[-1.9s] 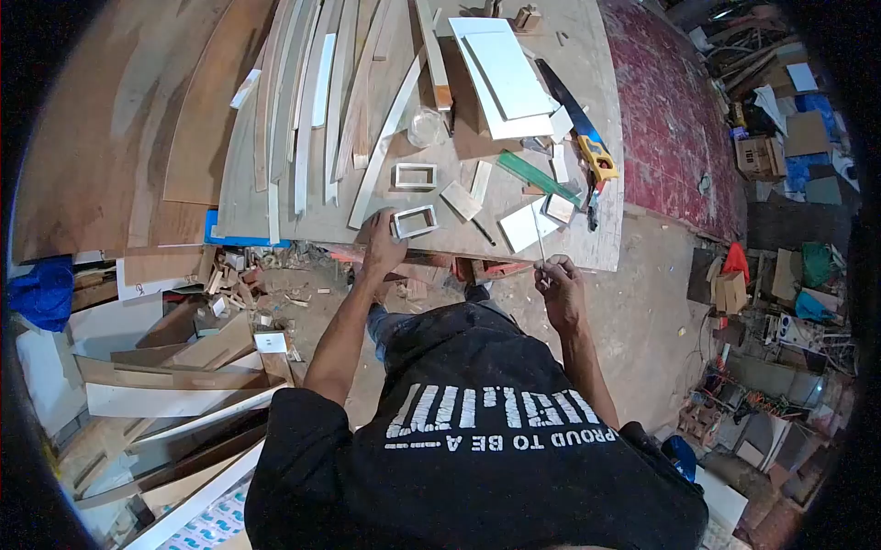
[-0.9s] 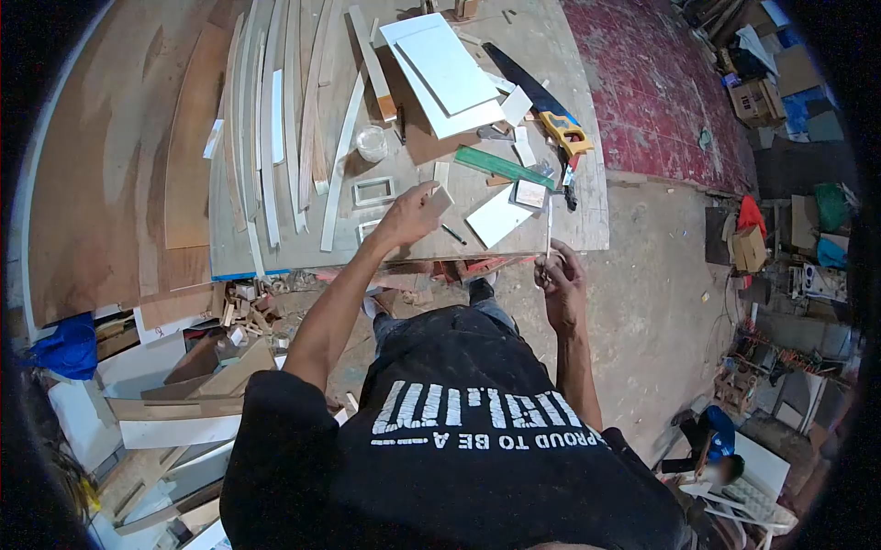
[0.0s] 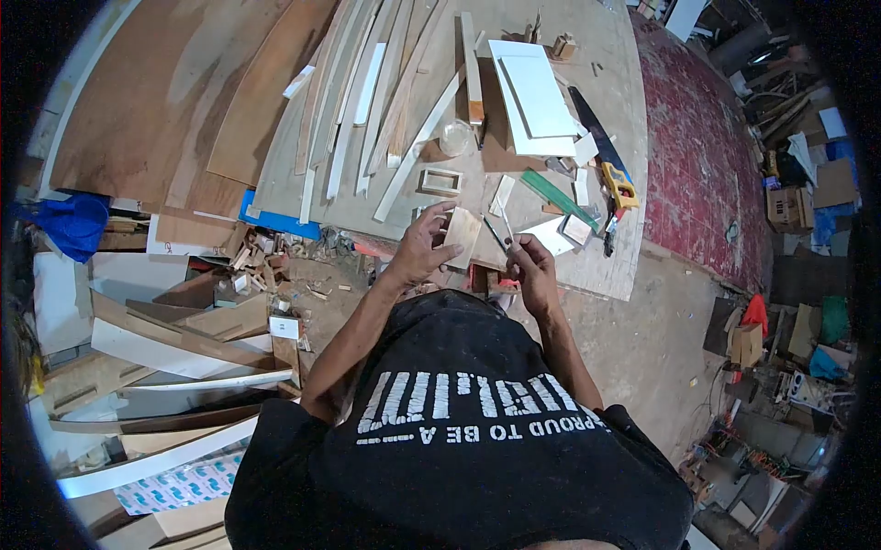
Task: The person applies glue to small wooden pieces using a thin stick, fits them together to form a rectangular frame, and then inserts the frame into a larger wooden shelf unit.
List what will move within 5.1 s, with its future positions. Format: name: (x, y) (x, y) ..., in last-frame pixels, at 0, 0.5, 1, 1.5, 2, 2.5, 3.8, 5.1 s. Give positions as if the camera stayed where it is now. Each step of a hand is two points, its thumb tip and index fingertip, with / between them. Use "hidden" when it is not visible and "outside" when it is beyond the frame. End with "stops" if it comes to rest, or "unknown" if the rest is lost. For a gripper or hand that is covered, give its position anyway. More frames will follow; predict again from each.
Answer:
thin glue stick: (507, 225) (493, 220) (482, 246) (476, 209) (477, 165) (460, 126) (484, 178) (481, 197)
small plywood panel: (461, 238) (460, 229) (452, 219) (446, 223) (386, 238) (349, 268) (445, 189) (440, 186)
left hand: (463, 252)/(455, 204) (452, 246)/(449, 196) (439, 239)/(446, 195) (432, 236)/(441, 197) (377, 252)/(373, 214) (340, 280)/(330, 253) (426, 196)/(440, 164) (419, 188)/(436, 163)
right hand: (513, 244)/(509, 244) (504, 242)/(499, 240) (505, 264)/(498, 260) (509, 238)/(499, 215) (499, 175)/(499, 169) (474, 119)/(474, 120) (519, 190)/(515, 182) (513, 210)/(509, 197)

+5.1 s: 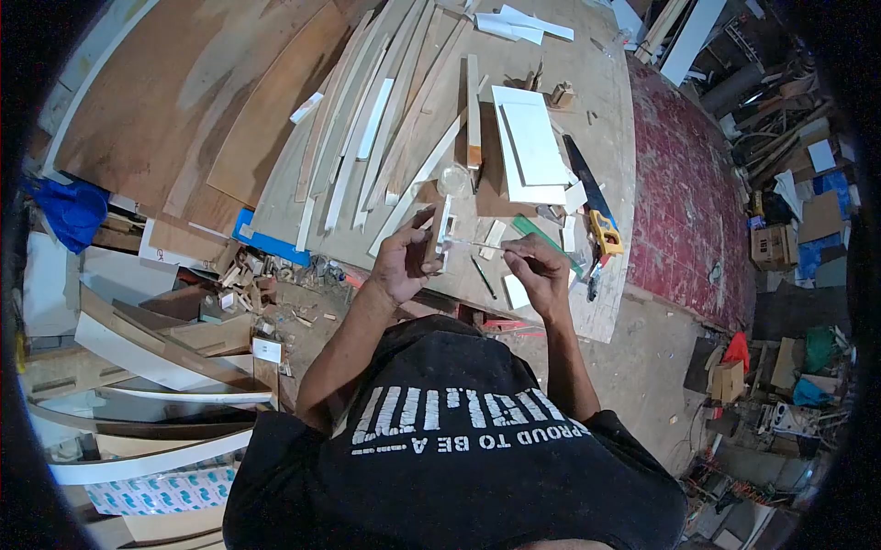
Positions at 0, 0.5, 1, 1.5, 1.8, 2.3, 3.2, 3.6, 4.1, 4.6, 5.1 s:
thin glue stick: (478, 245) (495, 208) (463, 276) (466, 269) (464, 262) (463, 246) (480, 201) (463, 173) hidden hidden hidden
small plywood panel: (439, 230) (440, 241) (439, 243) (432, 234) (429, 229) (426, 229) (419, 249) (388, 246) (406, 236) (436, 233) (437, 228)
left hand: (421, 232)/(438, 209) (419, 246)/(441, 220) (427, 243)/(437, 215) (413, 237)/(430, 214) (413, 232)/(429, 210) (408, 235)/(423, 210) (406, 252)/(427, 229) (374, 253)/(387, 226) (397, 240)/(393, 207) (425, 236)/(425, 202) (427, 229)/(431, 201)
right hand: (506, 258)/(504, 246) (520, 228)/(519, 218) (502, 280)/(492, 272) (488, 276)/(483, 268) (487, 269)/(481, 260) (492, 261)/(485, 248) (500, 220)/(498, 211) (480, 175)/(479, 177) (428, 227)/(412, 214) (485, 249)/(460, 212) (488, 266)/(451, 249)

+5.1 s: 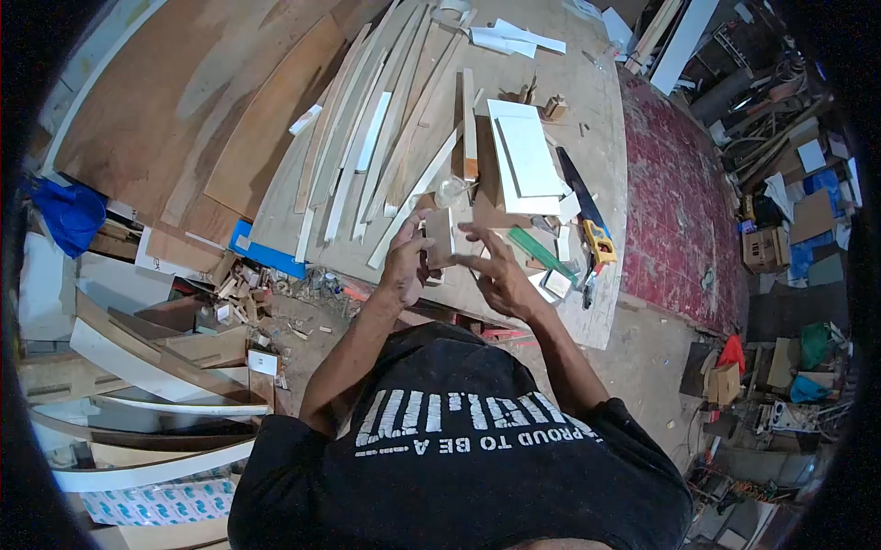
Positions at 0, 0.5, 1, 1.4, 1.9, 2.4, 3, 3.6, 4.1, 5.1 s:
small plywood panel: (439, 238) (442, 235) (433, 239) (431, 239) (421, 261) (426, 287) (429, 303) (428, 300) (429, 284) (426, 266)
left hand: (430, 238)/(433, 212) (425, 238)/(435, 220) (418, 241)/(429, 224) (418, 239)/(424, 222) (413, 264)/(421, 239) (415, 283)/(429, 261) (419, 302)/(441, 287) (423, 299)/(435, 288) (424, 282)/(418, 268) (415, 283)/(405, 272)
right hand: (489, 274)/(453, 258) (476, 288)/(443, 246) (474, 293)/(444, 260) (473, 290)/(438, 261) (463, 273)/(454, 221) (458, 290)/(443, 245) (485, 301)/(466, 288) (454, 282)/(469, 247) (449, 285)/(446, 278) (441, 261)/(439, 258)

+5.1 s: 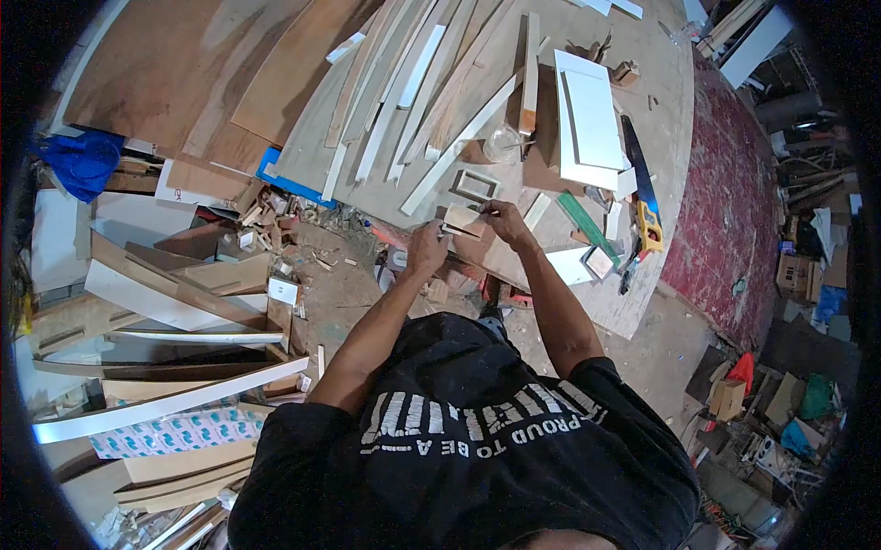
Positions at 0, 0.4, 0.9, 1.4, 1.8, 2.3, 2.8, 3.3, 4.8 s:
left hand: (450, 238)/(440, 224) (448, 233)/(441, 221) (448, 233)/(441, 224) (443, 230)/(458, 202) (441, 228)/(459, 206) (443, 230)/(460, 203) (449, 222)/(443, 215) (447, 223)/(444, 211) (444, 236)/(455, 213)
right hand: (482, 216)/(480, 213) (480, 216)/(479, 212) (476, 221)/(475, 213) (477, 249)/(484, 212) (478, 243)/(483, 216) (473, 243)/(480, 207) (476, 242)/(498, 225) (480, 236)/(502, 220) (476, 240)/(474, 224)

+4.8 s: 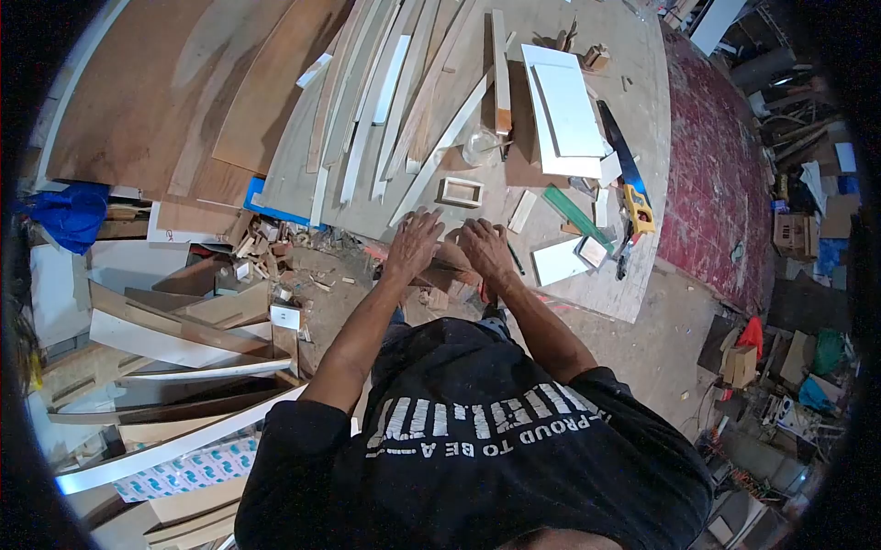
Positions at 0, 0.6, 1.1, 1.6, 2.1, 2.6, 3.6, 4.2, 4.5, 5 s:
small plywood panel: (452, 224) (451, 227) (460, 235) (490, 231) (494, 255) (476, 253) (503, 231) stops
small rectangular wooden frame: (452, 230) (450, 233) (468, 232) (488, 221) (496, 245) (491, 243) (502, 210) (508, 220) (500, 216) (503, 213)
left hand: (435, 247)/(442, 223) (436, 240)/(418, 224) (472, 244)/(458, 224) (472, 241)/(468, 211) (487, 267)/(486, 225) (484, 265)/(488, 227) (478, 225)/(480, 193) (498, 244)/(496, 200) (494, 246)/(502, 208) (494, 246)/(496, 207)
right hand: (467, 247)/(463, 231) (467, 244)/(468, 221) (474, 249)/(488, 215) (512, 248)/(540, 195) (519, 269)/(539, 213) (508, 287)/(496, 246) (532, 248)/(571, 185) (510, 249)/(526, 181) (513, 255)/(503, 223) (557, 254)/(564, 227)

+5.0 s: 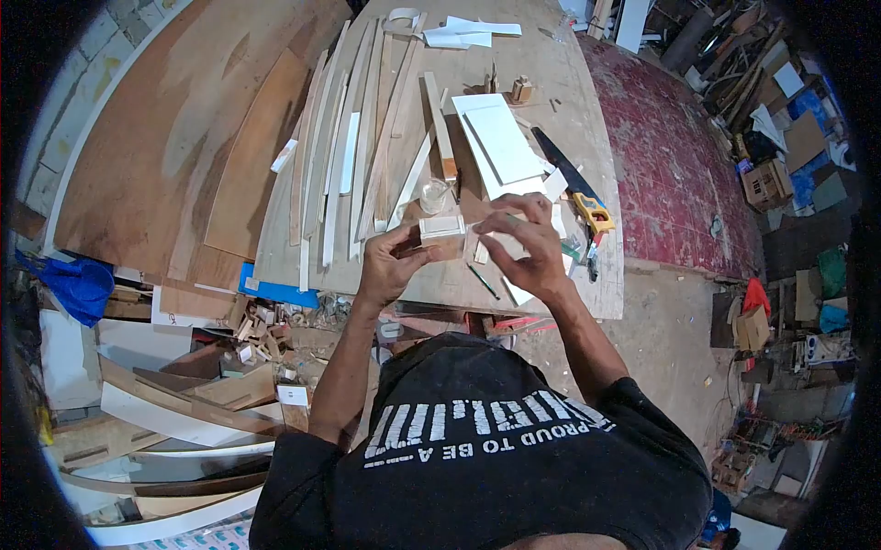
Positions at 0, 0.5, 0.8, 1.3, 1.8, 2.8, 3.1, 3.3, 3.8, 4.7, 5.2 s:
small plywood panel: (443, 245) (444, 244) (443, 248) (459, 242) (461, 229) (452, 247) (445, 251) (452, 260) (452, 287) (460, 277) (466, 291)
small rectangular wooden frame: (442, 227) (440, 223) (439, 226) (459, 235) (462, 226) (452, 246) (447, 251) (452, 256) (451, 284) (460, 275) (466, 289)
left hand: (440, 254)/(436, 224) (437, 246)/(433, 215) (429, 243)/(431, 218) (443, 252)/(442, 219) (456, 270)/(421, 190) (420, 241)/(436, 221) (430, 247)/(439, 237) (442, 257)/(449, 242) (438, 279)/(446, 267) (446, 268)/(444, 262) (454, 289)/(448, 282)
right hand: (489, 243)/(482, 215) (456, 251)/(473, 197) (456, 249)/(471, 203) (478, 243)/(482, 197) (471, 264)/(489, 181) (464, 298)/(474, 193) (470, 274)/(482, 180) (470, 239)/(481, 193) (464, 269)/(474, 229) (601, 235)/(606, 239) (597, 217)/(595, 204)

